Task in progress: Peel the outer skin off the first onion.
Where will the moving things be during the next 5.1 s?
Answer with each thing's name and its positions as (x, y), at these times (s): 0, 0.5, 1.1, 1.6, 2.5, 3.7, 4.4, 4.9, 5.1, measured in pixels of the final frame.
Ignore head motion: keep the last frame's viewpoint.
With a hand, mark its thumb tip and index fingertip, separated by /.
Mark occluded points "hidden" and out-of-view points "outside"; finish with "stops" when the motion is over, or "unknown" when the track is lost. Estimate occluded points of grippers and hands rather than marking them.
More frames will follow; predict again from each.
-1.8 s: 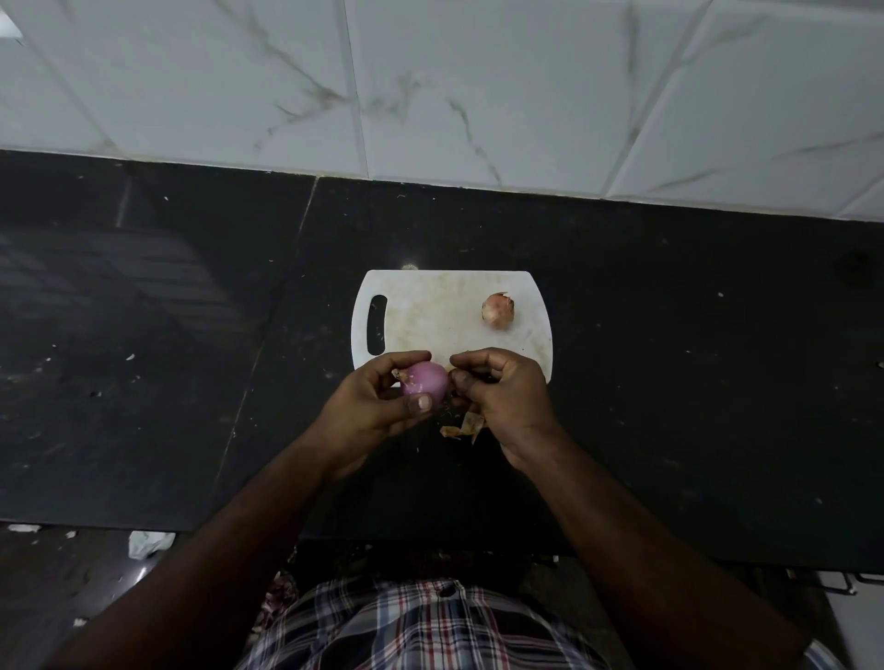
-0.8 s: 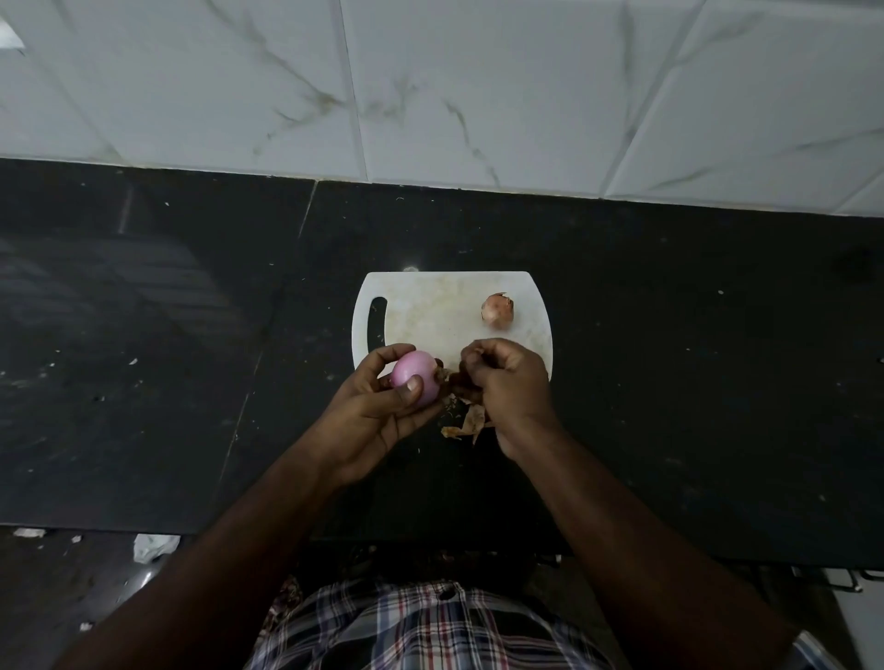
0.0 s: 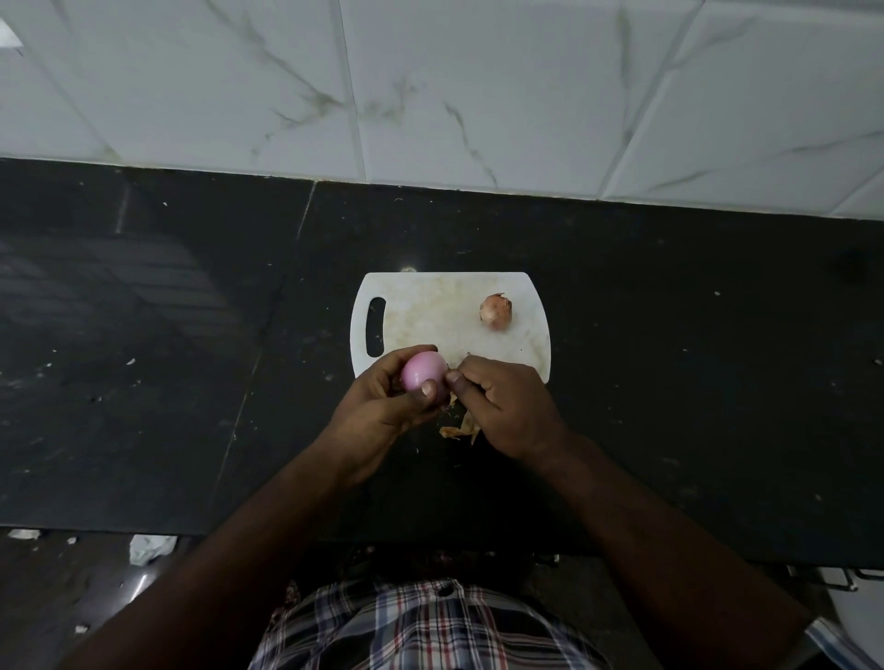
left hand: (437, 388)/(437, 354) (433, 415)/(421, 359) (437, 417)/(437, 362) (448, 411)/(439, 350) (439, 399)/(432, 349) (435, 407)/(436, 342) (439, 408)/(433, 344) (449, 386)/(426, 341) (437, 389)/(413, 345)
right hand: (452, 372)/(470, 398) (451, 375)/(442, 371) (443, 376)/(442, 373) (460, 376)/(451, 359) (461, 372)/(465, 393) (460, 349)/(454, 335) (454, 366)/(444, 347) (462, 357)/(455, 358) (492, 354)/(473, 361)

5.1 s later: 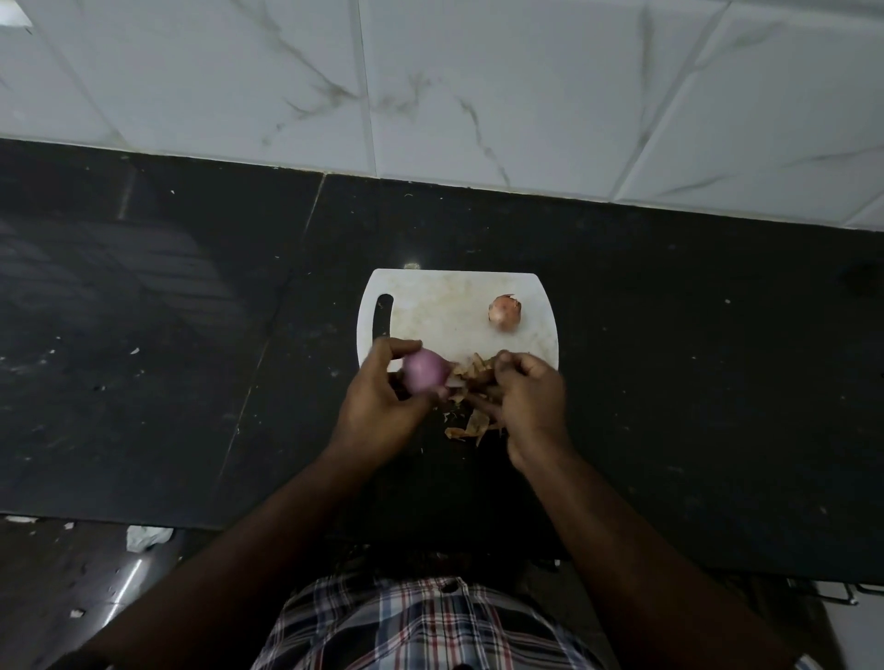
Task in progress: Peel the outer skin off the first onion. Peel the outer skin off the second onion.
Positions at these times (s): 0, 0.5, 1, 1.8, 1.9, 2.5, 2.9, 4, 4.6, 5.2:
pink-purple onion: (424, 372) (412, 294) (414, 299) (432, 313) (435, 316) (446, 312) stops
small brown-skinned onion: (504, 311) (504, 311) (504, 311) (504, 311) (504, 311) (482, 356) (466, 381) (441, 396) (443, 378) (440, 361)
left hand: (446, 390)/(423, 345) (419, 287)/(405, 283) (420, 293)/(406, 293) (449, 318)/(424, 300) (446, 320)/(420, 297) (455, 353)/(452, 332) (473, 393)/(477, 359) (428, 384)/(446, 379) (438, 393)/(442, 357) (436, 373)/(447, 344)
right hand: (501, 356)/(482, 363) (457, 348)/(456, 321) (448, 386)/(442, 346) (470, 389)/(475, 347) (500, 342)/(519, 300) (458, 369)/(470, 332) (480, 366)/(473, 366) (469, 402)/(470, 361) (468, 370)/(464, 362) (463, 368)/(448, 346)

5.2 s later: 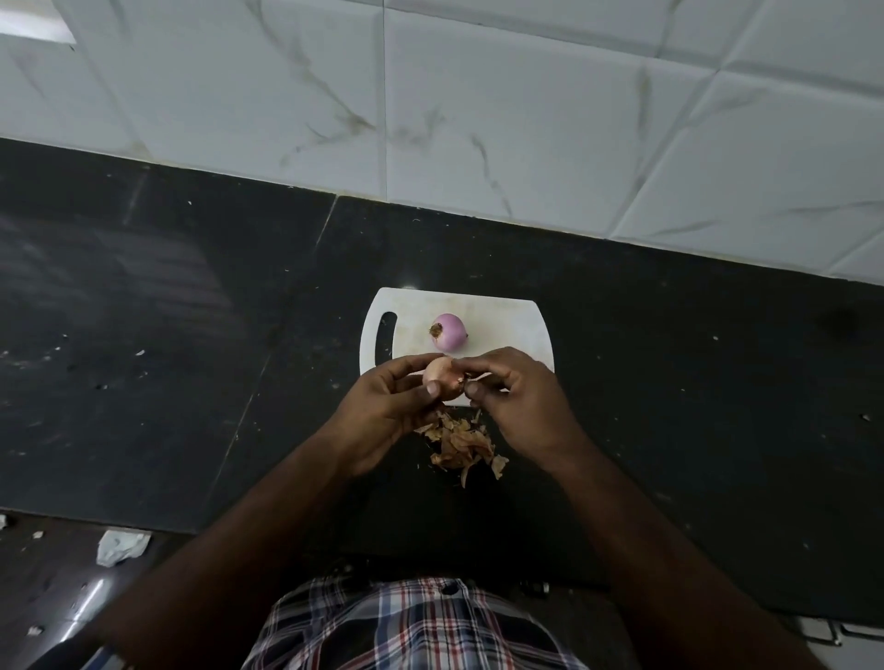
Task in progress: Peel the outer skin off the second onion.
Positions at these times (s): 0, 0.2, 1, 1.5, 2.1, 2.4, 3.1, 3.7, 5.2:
small brown-skinned onion: (443, 377) (439, 381) (420, 404) (429, 397) (428, 393) (426, 391) (430, 398) (424, 413) (444, 401)
left hand: (439, 388)/(450, 362) (432, 370)/(451, 365) (414, 374)/(432, 392) (441, 417)/(440, 383) (435, 403)/(437, 380) (431, 394)/(441, 378) (426, 383)/(441, 388) (412, 384)/(425, 399) (446, 420)/(451, 373)
right hand: (465, 385)/(451, 363) (461, 385)/(452, 370) (456, 410)/(445, 380) (438, 389)/(435, 383) (450, 392)/(441, 365) (439, 381)/(432, 371) (437, 390)/(424, 356) (418, 431)/(417, 382) (478, 384)/(463, 380)

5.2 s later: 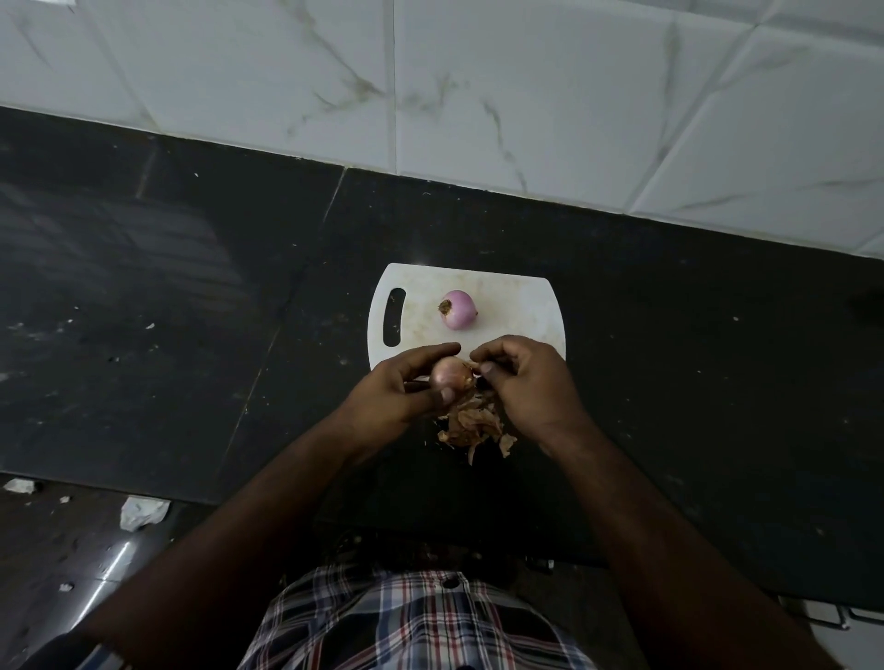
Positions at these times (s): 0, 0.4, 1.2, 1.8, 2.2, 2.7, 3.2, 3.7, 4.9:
small brown-skinned onion: (452, 378) (450, 381) (445, 380) (437, 374) (449, 380) (448, 375) (439, 366) (426, 354) (437, 367)
left hand: (454, 398)/(459, 350) (449, 406)/(454, 358) (442, 388)/(453, 357) (456, 395)/(435, 357) (455, 402)/(448, 354) (449, 388)/(447, 354) (438, 371)/(438, 348) (418, 351)/(424, 339) (434, 372)/(440, 344)
right hand: (487, 362)/(471, 358) (468, 382)/(468, 376) (457, 376)/(452, 351) (471, 371)/(465, 365) (458, 365)/(460, 361) (467, 372)/(469, 372) (458, 375)/(455, 362) (463, 399)/(467, 359) (441, 376)/(447, 343)

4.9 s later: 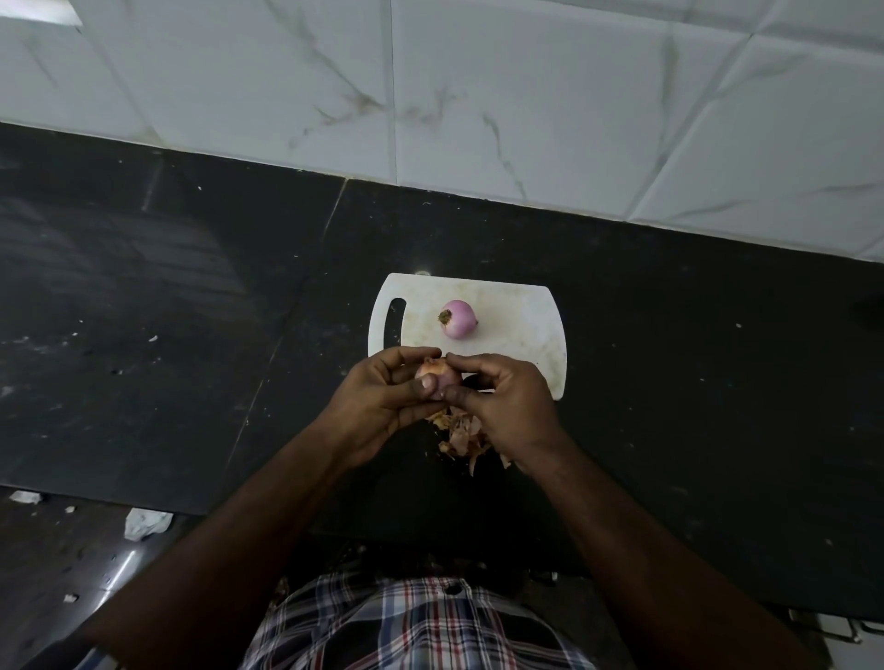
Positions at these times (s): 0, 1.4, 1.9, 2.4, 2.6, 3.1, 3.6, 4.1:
left hand: (434, 383)/(440, 355) (434, 384)/(443, 356) (437, 384)/(446, 356) (435, 387)/(449, 354) (440, 388)/(449, 365) (432, 388)/(444, 361) (441, 389)/(445, 358) (453, 411)/(456, 362)
right hand: (441, 387)/(447, 354) (444, 374)/(446, 357) (463, 366)/(456, 360) (477, 358)/(471, 352) (440, 393)/(448, 355) (464, 374)/(453, 357) (475, 371)/(472, 361) (438, 376)/(445, 360)

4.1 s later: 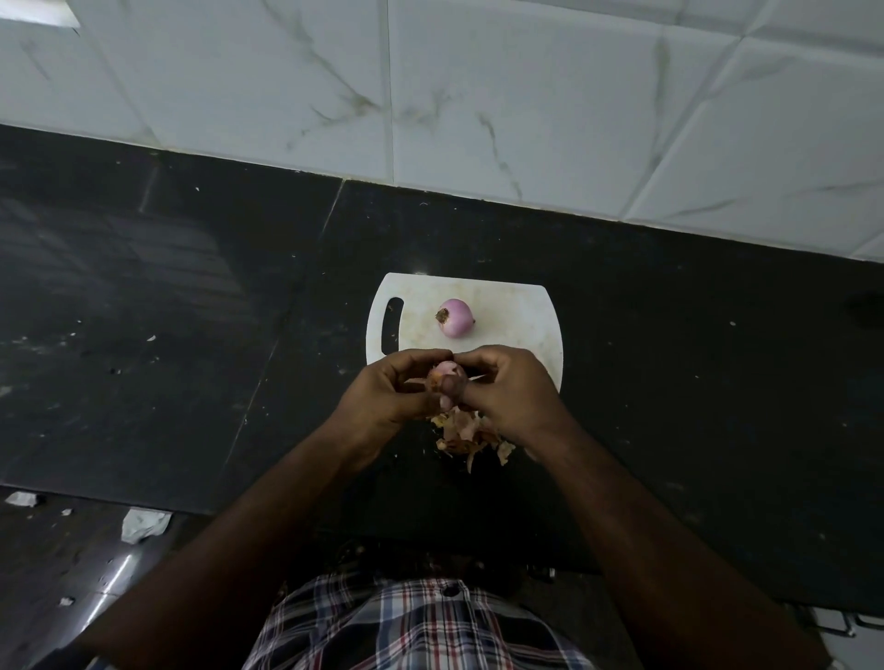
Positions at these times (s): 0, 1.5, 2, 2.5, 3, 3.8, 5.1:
left hand: (451, 408)/(454, 359) (450, 410)/(448, 364) (434, 389)/(437, 350) (440, 385)/(444, 354) (437, 368)/(447, 355) (436, 366)/(449, 363) (441, 363)/(443, 359)
right hand: (435, 373)/(442, 358) (458, 369)/(450, 361) (481, 383)/(468, 364) (442, 372)/(448, 351) (443, 386)/(450, 360) (443, 387)/(456, 371) (466, 378)/(463, 362)

